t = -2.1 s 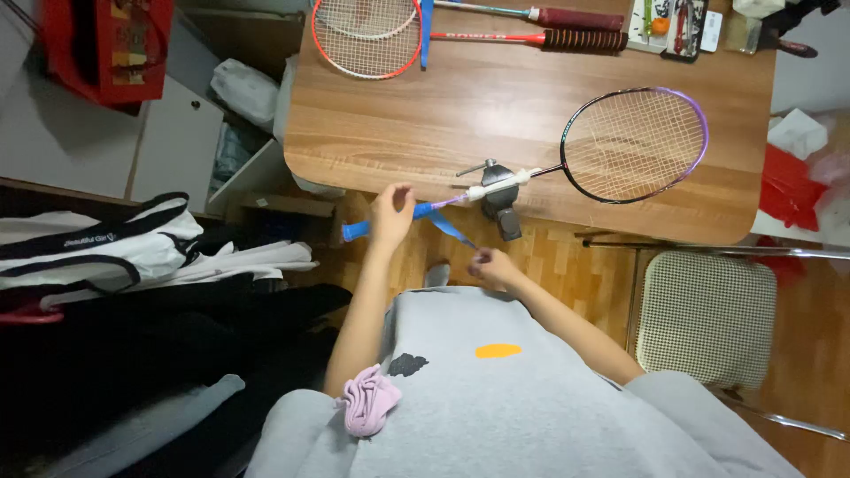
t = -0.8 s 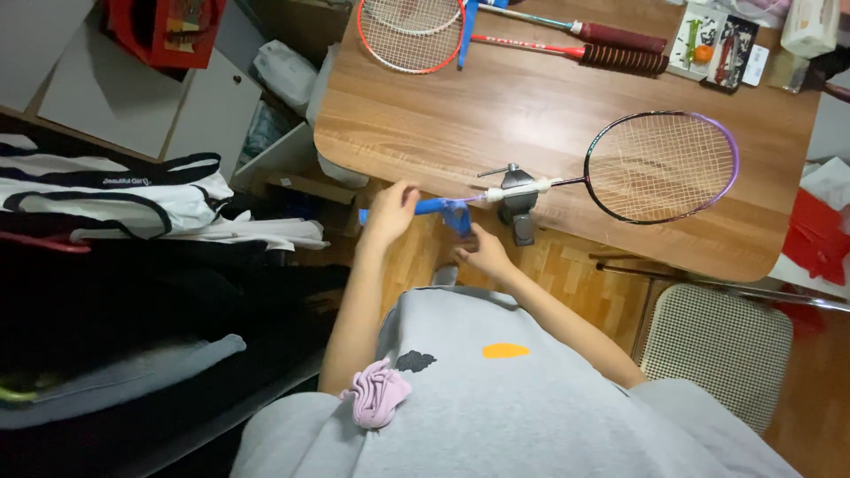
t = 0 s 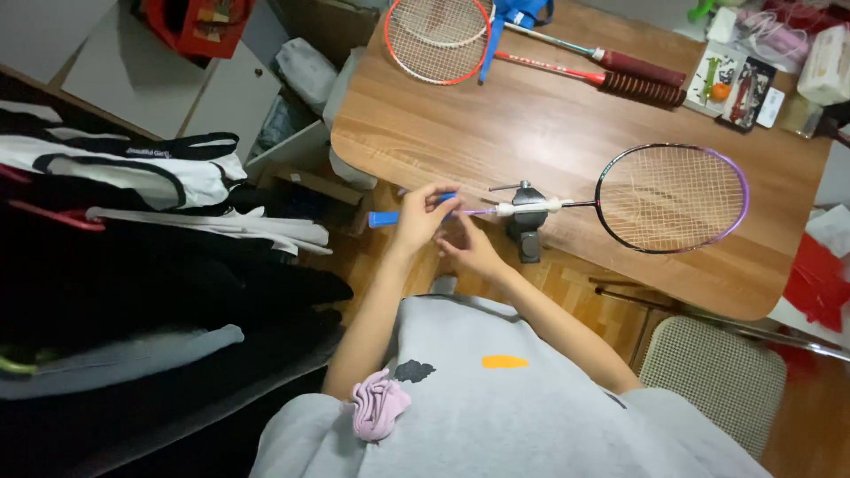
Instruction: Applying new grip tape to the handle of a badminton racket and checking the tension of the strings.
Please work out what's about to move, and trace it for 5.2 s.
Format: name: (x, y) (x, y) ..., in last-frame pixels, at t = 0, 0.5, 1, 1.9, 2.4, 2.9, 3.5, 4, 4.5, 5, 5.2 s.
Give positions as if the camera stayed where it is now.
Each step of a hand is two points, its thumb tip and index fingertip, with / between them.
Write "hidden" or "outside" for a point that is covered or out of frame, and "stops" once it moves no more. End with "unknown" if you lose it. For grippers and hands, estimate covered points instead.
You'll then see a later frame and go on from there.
blue grip tape: (440, 202) (446, 220) (483, 238) (426, 221) (399, 238) (457, 238) (426, 208) (377, 244) (443, 229) (428, 211) (418, 212)
left hand: (454, 201)/(456, 189) (406, 260)/(415, 258) (444, 207)/(442, 208) (435, 227)/(429, 203) (394, 227)/(394, 202) (410, 259)/(416, 242) (434, 201)/(434, 178) (350, 205)/(358, 184) (415, 200)/(411, 198) (432, 203)/(431, 186) (430, 190)/(433, 167)
right hand: (440, 243)/(443, 216) (465, 240)/(470, 231) (546, 261)/(554, 253) (439, 248)/(440, 228) (411, 277)/(411, 246) (483, 257)/(488, 255) (476, 259)/(466, 217) (427, 273)/(419, 264) (453, 247)/(459, 250) (464, 252)/(452, 221) (438, 243)/(435, 207)

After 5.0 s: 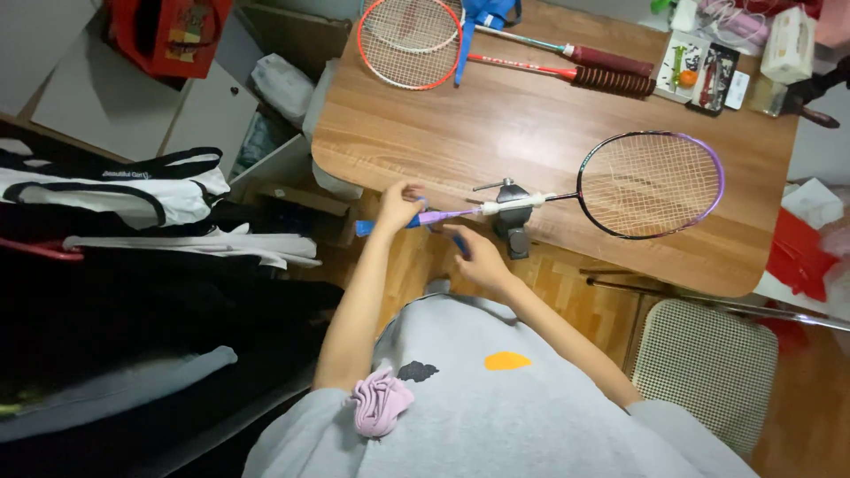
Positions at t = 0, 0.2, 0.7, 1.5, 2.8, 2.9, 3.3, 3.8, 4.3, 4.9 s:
blue grip tape: (420, 215) (410, 217) (415, 241) (410, 214) (409, 212) (404, 214) (374, 229) (414, 261) (396, 224) (394, 227)
left hand: (423, 207)/(421, 189) (421, 195)/(422, 172) (368, 234)/(377, 211) (424, 191)/(421, 174) (420, 211)/(420, 191) (417, 193)/(414, 174) (385, 216)/(398, 185) (395, 230)/(388, 242) (418, 207)/(408, 205) (383, 206)/(390, 185)
right hand: (458, 256)/(444, 225) (432, 248)/(427, 212) (442, 264)/(441, 256) (437, 253)/(430, 228) (468, 258)/(453, 231) (454, 255)/(438, 230) (405, 257)/(394, 240) (469, 259)/(463, 241) (445, 258)/(431, 235) (412, 262)/(403, 250)

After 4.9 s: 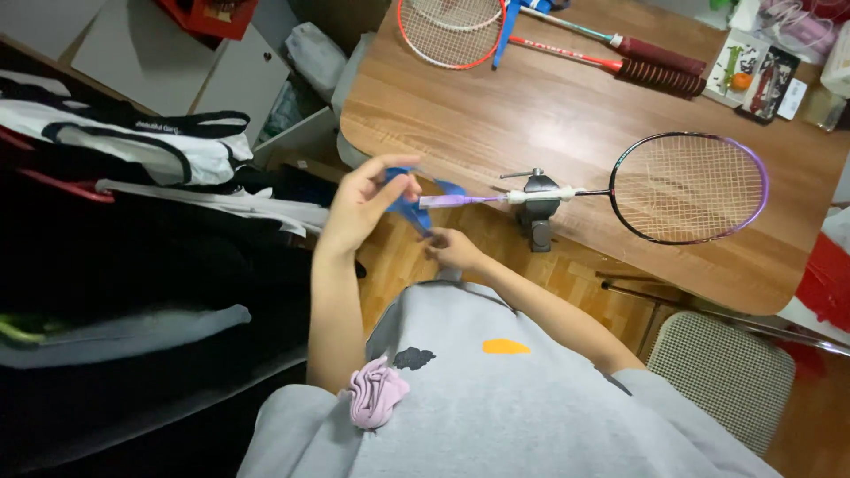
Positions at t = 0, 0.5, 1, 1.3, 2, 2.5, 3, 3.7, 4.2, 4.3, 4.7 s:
blue grip tape: (412, 210) (429, 223) (423, 228) (411, 200) (445, 219) (439, 205) (423, 236) (412, 212) (424, 198) (423, 218) (444, 243)
left hand: (406, 182)/(415, 162) (428, 213)/(438, 222) (420, 189)/(407, 185) (431, 180)/(435, 169) (427, 177)/(438, 173) (439, 191)/(449, 180) (410, 195)/(399, 191) (418, 156)/(428, 146) (429, 177)/(439, 168) (424, 173)/(434, 166) (418, 174)/(428, 157)
right hand: (425, 249)/(417, 236) (474, 246)/(465, 240) (459, 233)/(451, 217) (447, 230)/(436, 212) (480, 253)/(475, 245) (439, 220)/(434, 226) (460, 254)/(458, 236) (439, 263)/(428, 244) (423, 217)/(422, 217) (437, 240)/(442, 251) (491, 273)/(497, 280)

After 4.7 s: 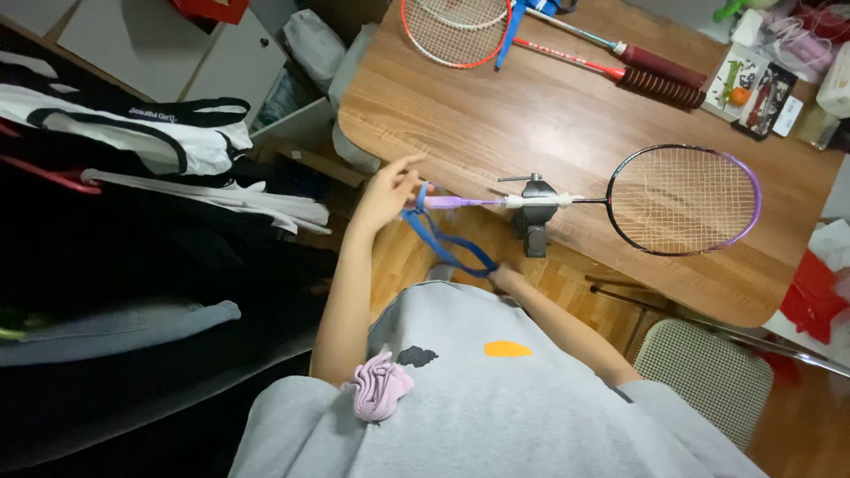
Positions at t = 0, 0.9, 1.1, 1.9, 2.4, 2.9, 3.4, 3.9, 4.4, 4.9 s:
blue grip tape: (441, 244) (420, 198) (426, 215) (434, 225) (438, 240) (412, 205) (409, 220) (424, 221) (452, 247) (449, 250)
left hand: (419, 176)/(429, 159) (447, 167)/(459, 156) (434, 161)/(447, 151) (436, 185)/(447, 178) (411, 184)/(408, 161) (410, 192)/(411, 167) (419, 169)/(429, 144) (447, 189)/(461, 178) (434, 184)/(446, 172) (406, 192)/(402, 180)
right hand: (485, 275)/(491, 282) (412, 237)/(409, 209) (435, 270)/(427, 248) (448, 255)/(454, 257) (462, 265)/(467, 263) (430, 247)/(423, 232) (428, 272)/(418, 263) (435, 239)/(431, 212) (488, 292)/(494, 291) (485, 251)/(468, 247)

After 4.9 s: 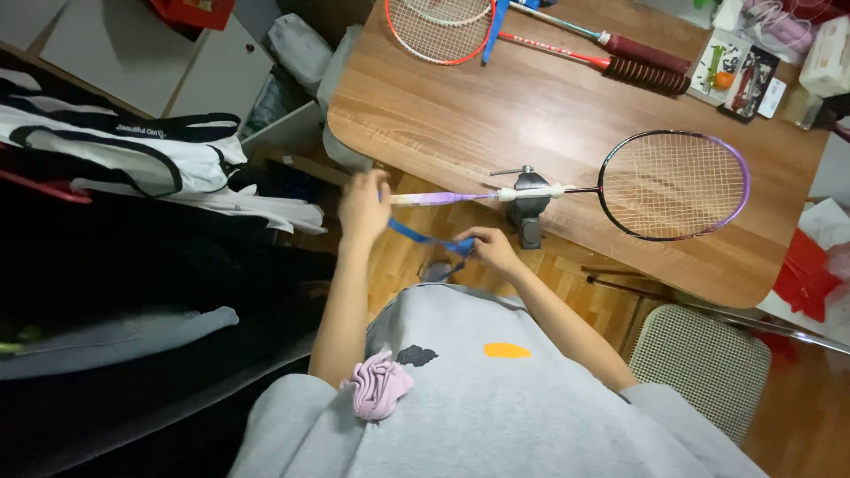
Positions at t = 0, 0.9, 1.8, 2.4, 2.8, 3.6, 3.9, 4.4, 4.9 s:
blue grip tape: (438, 244) (421, 198) (441, 245) (448, 252) (563, 225) (542, 125) (495, 48) (570, 108) outside
left hand: (391, 189)/(386, 177) (429, 181)/(440, 168) (438, 236)/(451, 230) (425, 287)/(428, 289) (418, 240)/(429, 245) outside/(631, 15) outside (605, 170)/(630, 110) (580, 1)/outside
right hand: (474, 243)/(457, 240) (420, 212)/(409, 194) (444, 290)/(434, 294) (534, 183)/(519, 178) (716, 221)/(703, 231) (549, 115)/(538, 73) (588, 152)/(577, 146) (605, 64)/(609, 57) (724, 179)/(763, 183)

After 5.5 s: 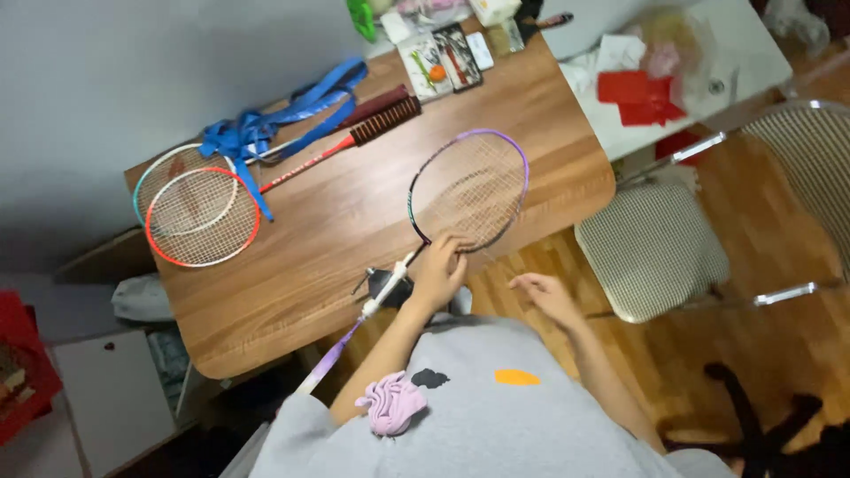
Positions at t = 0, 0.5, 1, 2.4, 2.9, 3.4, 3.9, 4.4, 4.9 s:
thin white racket string: hidden (554, 281) (565, 323) (504, 252) (509, 261) (484, 233) (454, 226) (429, 199) (472, 235)
left hand: (463, 256)/(469, 242) (448, 201)/(453, 199) (521, 313)/(524, 311) (476, 189)/(477, 195) (483, 199)/(483, 207) (453, 194)/(458, 190) (425, 188)/(429, 187) (363, 163)/(370, 173) (452, 224)/(455, 230)
right hand: (520, 281)/(511, 286) (627, 321)/(622, 321) (617, 339)/(610, 342) (558, 268)/(549, 271) (567, 284)/(557, 285) (509, 261)/(514, 250) (422, 248)/(414, 245) (497, 191)/(481, 181) (389, 287)/(387, 286)

